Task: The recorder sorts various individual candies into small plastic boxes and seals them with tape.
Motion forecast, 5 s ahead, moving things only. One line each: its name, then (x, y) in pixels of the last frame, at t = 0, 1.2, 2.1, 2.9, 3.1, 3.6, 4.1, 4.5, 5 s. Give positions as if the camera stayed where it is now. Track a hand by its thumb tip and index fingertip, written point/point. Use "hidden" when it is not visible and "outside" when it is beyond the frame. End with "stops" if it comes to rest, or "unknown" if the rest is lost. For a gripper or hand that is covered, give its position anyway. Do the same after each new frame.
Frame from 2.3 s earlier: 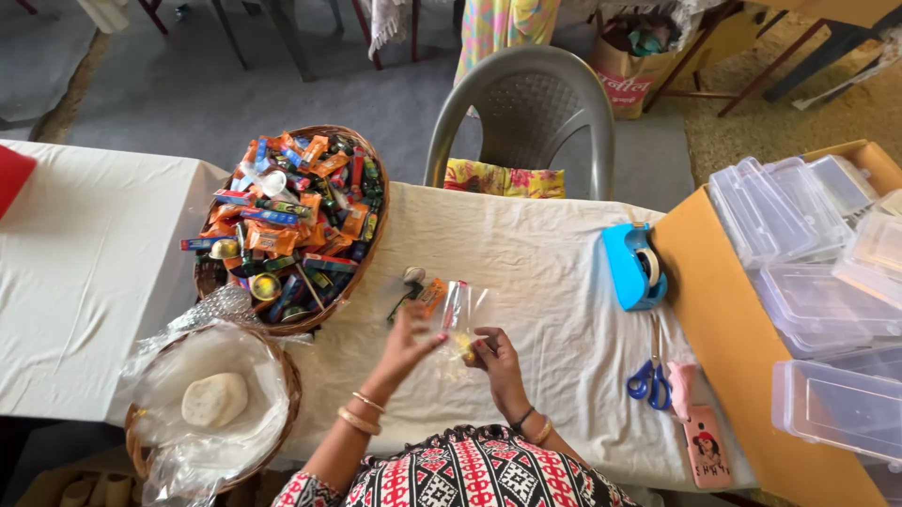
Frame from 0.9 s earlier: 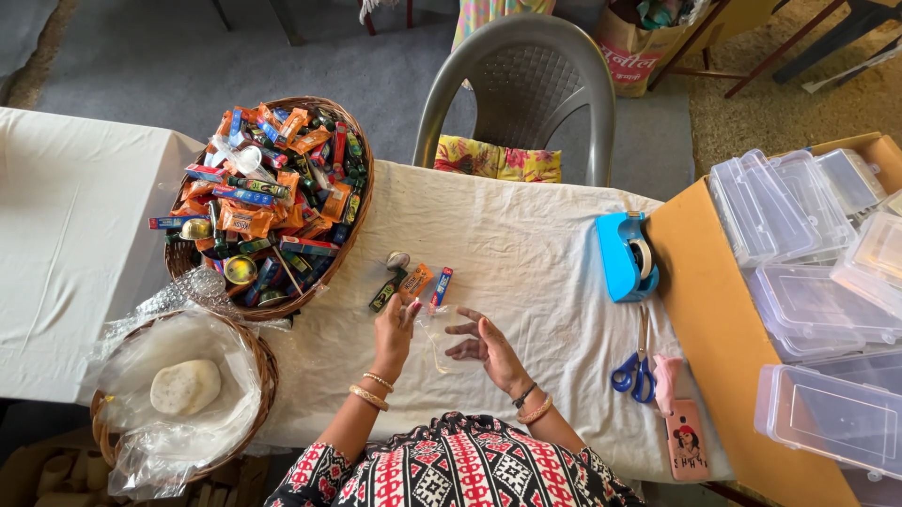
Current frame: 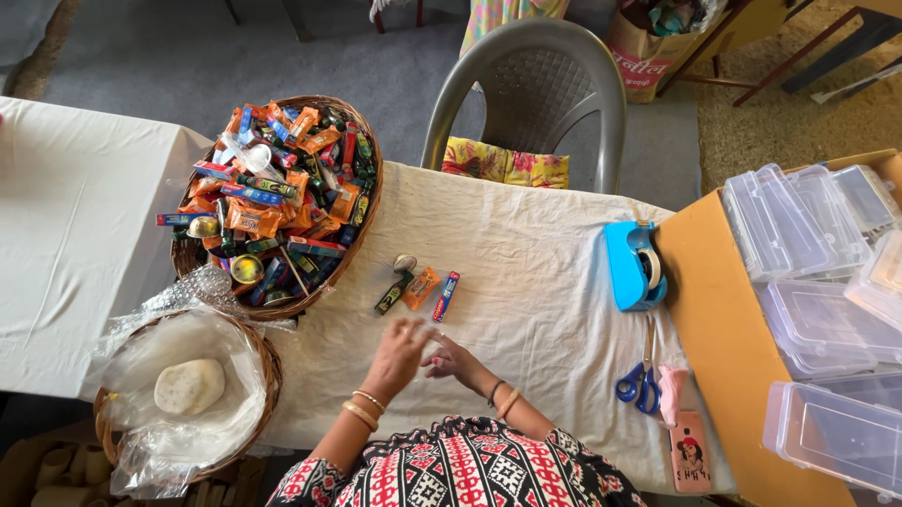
small clear plastic bag: (428, 345) (415, 331) (431, 328) (411, 335) stops
orange packet: (420, 287) (421, 289) (430, 331) (414, 344) (411, 344) stops
small dark green bottle: (393, 293) (393, 293) (393, 293) (393, 293) (393, 293) (393, 293) (396, 287) (414, 277) (474, 337)
left hand: (414, 348)/(431, 327) (400, 317)/(412, 312) (429, 303)/(427, 284) (382, 316)/(380, 316) (384, 314)/(382, 313) (382, 311)/(381, 309) (385, 321)/(376, 307) stops
right hand: (432, 358)/(426, 338) (435, 289)/(432, 277) (454, 317)/(443, 318) (433, 343)/(426, 321) (430, 345)/(422, 325) (455, 305)/(450, 318) (420, 284)/(405, 275) (429, 285)/(433, 276) (489, 345)/(493, 333)

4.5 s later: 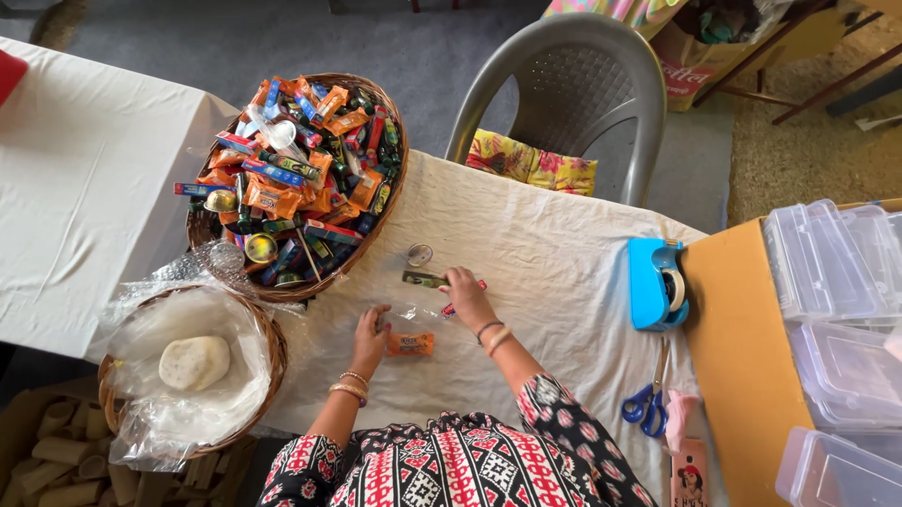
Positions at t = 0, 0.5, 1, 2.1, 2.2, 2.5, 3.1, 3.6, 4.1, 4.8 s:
small dark green bottle: (424, 280) (479, 347) (480, 343) (468, 336) (466, 333) (443, 332) (423, 331) (497, 335) (466, 342) (420, 318)
left hand: (389, 324)/(388, 307) (390, 326)/(388, 305) (389, 330)/(387, 305) (383, 340)/(385, 304) (380, 338)/(388, 304) (385, 341)/(389, 304) (386, 340)/(391, 305) (426, 350)/(450, 337) (442, 357)/(454, 349) (386, 351)/(383, 316)
right hand: (439, 289)/(444, 280) (492, 357)/(498, 346) (494, 352)/(499, 342) (482, 343)/(486, 334) (480, 342)/(483, 334) (461, 338)/(464, 329) (446, 337)/(443, 326) (521, 340)/(516, 335) (489, 342)/(483, 338) (442, 334)/(436, 318)

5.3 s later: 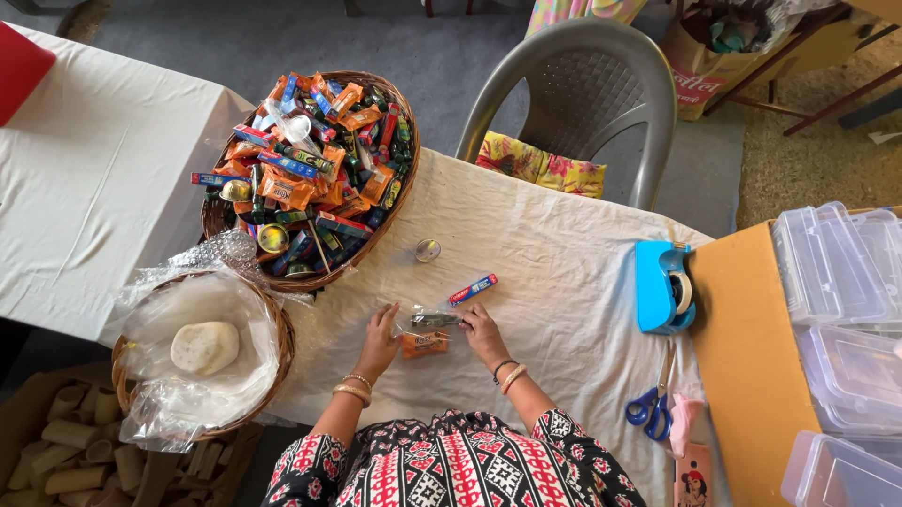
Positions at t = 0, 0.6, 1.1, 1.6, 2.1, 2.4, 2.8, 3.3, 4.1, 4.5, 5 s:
orange packet: (424, 345) (424, 350) (422, 351) (420, 345) (417, 340) (418, 342) (428, 342) (426, 340) (399, 338) stops
small dark green bottle: (434, 320) (427, 325) (427, 327) (423, 326) (422, 322) (424, 324) (428, 326) (424, 326) (404, 319) stops
small red and blue carton: (472, 289) (472, 289) (472, 289) (472, 289) (472, 289) (472, 289) (472, 289) (466, 290) (472, 331) (474, 327) (430, 309)
left hand: (401, 339)/(398, 302) (416, 311)/(415, 305) (419, 310)/(418, 309) (396, 303)/(383, 293) (393, 306)/(391, 305) (394, 305)/(386, 295) (430, 345)/(424, 310) (428, 346)/(424, 311) (444, 347)/(450, 341) (441, 348)/(450, 342) (433, 352)/(449, 332)
right hand: (460, 323)/(450, 310) (450, 326)/(444, 315) (439, 336)/(440, 320) (450, 327)/(449, 315) (443, 329)/(435, 312) (444, 333)/(443, 319) (453, 335)/(454, 313) (486, 299)/(476, 272) (485, 342)/(484, 322) (485, 337)/(483, 318) (458, 318)/(462, 306)

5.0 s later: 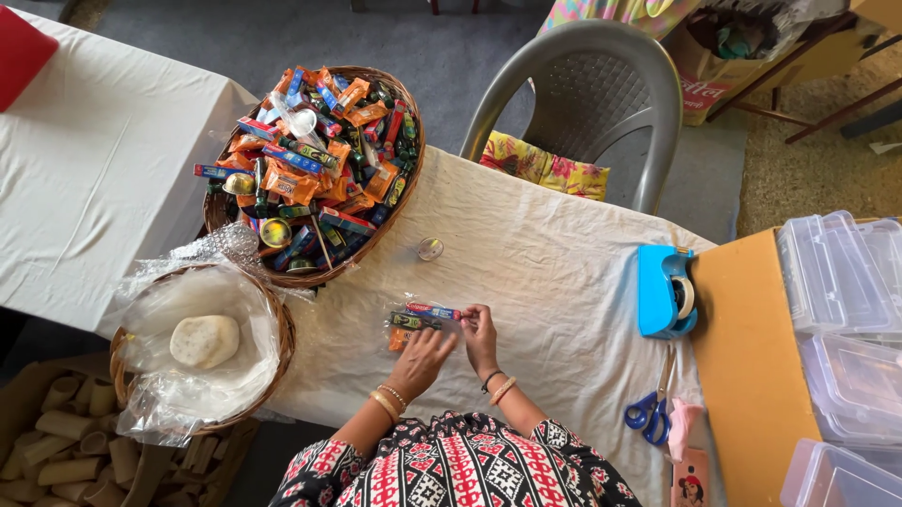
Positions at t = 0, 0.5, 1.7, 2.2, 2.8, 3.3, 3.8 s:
small red and blue carton: (434, 310) (415, 305) (414, 301) (406, 303) (403, 306) (415, 308) (416, 311)
small round gold-topped cup: (430, 249) (430, 249) (455, 256) (491, 290) (461, 327) (442, 335) (434, 342)
left hand: (436, 353)/(453, 334) (397, 335)/(387, 303) (399, 342)/(387, 304) (442, 328)/(458, 319) (443, 327)/(455, 327) (394, 322)/(398, 297) (392, 338)/(398, 305)
right hand: (462, 320)/(466, 308) (451, 314)/(457, 293) (456, 264)/(457, 244) (487, 301)/(495, 278) (450, 337)/(452, 316) (451, 346)/(444, 327) (445, 343)/(439, 337)

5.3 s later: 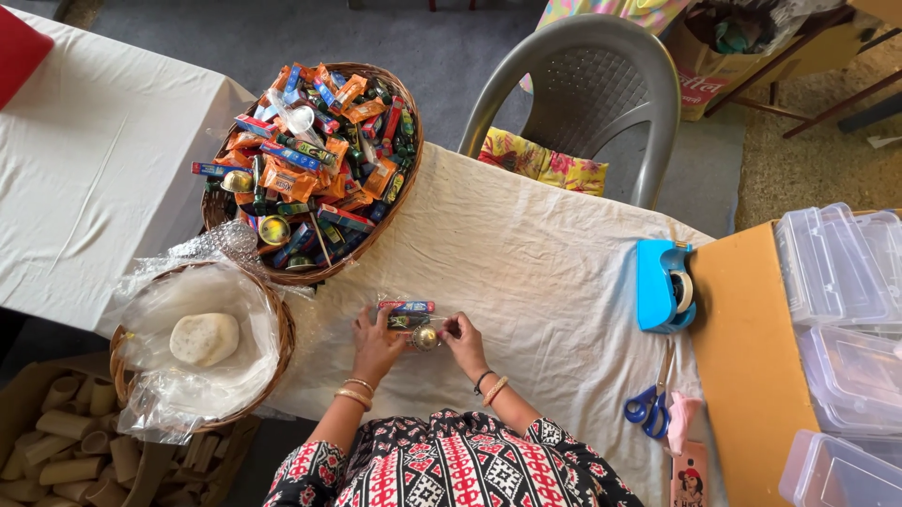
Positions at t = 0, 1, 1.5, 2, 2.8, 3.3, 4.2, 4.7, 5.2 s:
clear plastic lidded box: (844, 473) (844, 473) (844, 473) (844, 473) (844, 473) (819, 485) (430, 391) (430, 377) (459, 393)
pink cloth: (682, 420) (682, 420) (682, 420) (682, 420) (682, 420) (684, 416) (689, 408) (573, 371) (457, 357)
left hand: (405, 336)/(388, 305) (441, 333)/(444, 302) (445, 338)/(447, 306) (447, 337)/(449, 305) (598, 359)/(612, 325) (786, 456)/(767, 418) (394, 397)/(393, 378) (402, 386)/(388, 356) (440, 392)/(434, 357)
right hand: (439, 331)/(445, 324) (492, 379)/(503, 376) (508, 427)/(523, 418) (506, 458)/(526, 455) (655, 460)/(639, 456) outside/(715, 493) (639, 369)/(667, 362) (581, 356)/(581, 346) (470, 339)/(464, 334)

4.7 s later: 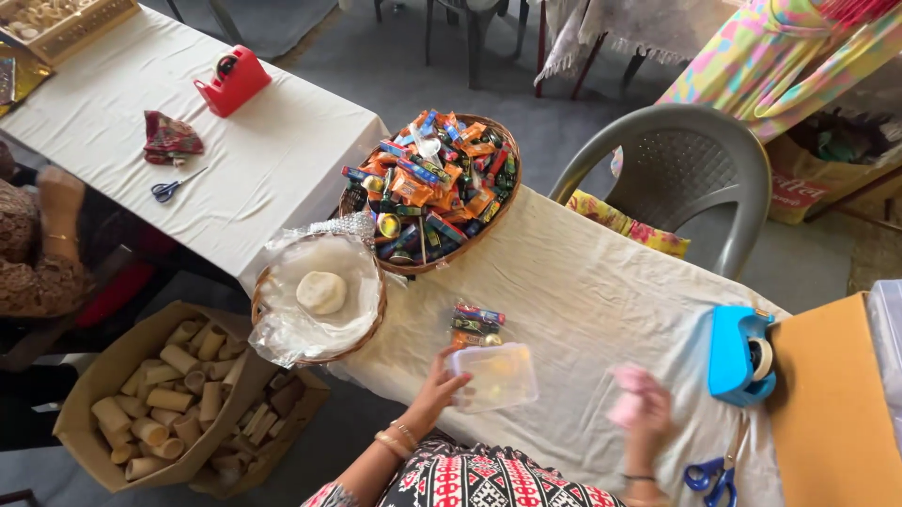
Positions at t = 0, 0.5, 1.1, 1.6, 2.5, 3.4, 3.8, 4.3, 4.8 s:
small clear plastic bag: (476, 327) (476, 327) (476, 327) (476, 327) (476, 327) (476, 327) (476, 327) (483, 337) (490, 342)
orange packet: (465, 339) (465, 339) (465, 339) (465, 339) (465, 339) (465, 339) (469, 346) (474, 352) (477, 354)
small red and blue carton: (479, 313) (479, 313) (479, 313) (479, 313) (479, 313) (479, 313) (479, 313) (495, 330) (496, 334)
small round gold-topped cup: (492, 341) (492, 341) (492, 341) (492, 341) (492, 341) (492, 341) (492, 341) (495, 355) (498, 362)
clear plastic lidded box: (492, 376) (516, 392) (520, 343) (522, 328) (542, 373) (558, 359) (559, 318) (554, 308) (564, 316)
pink cloth: (631, 394) (524, 350) (563, 362) (586, 382) (616, 382) stops
left hand: (467, 376)/(457, 351) (501, 387)/(500, 355) (493, 353)/(485, 325) (494, 344)/(485, 317) (519, 412)/(533, 365) (520, 391)/(540, 331) (520, 347)/(534, 282) (502, 335)/(501, 324) (498, 331)/(496, 329)
right hand: (640, 391)/(641, 380) (534, 348)/(528, 345) (585, 356)/(575, 347) (585, 397)/(599, 391) (556, 402)/(547, 405) (568, 377)/(571, 374) (581, 332)/(589, 315) (584, 334)/(596, 294) (592, 344)/(604, 308)

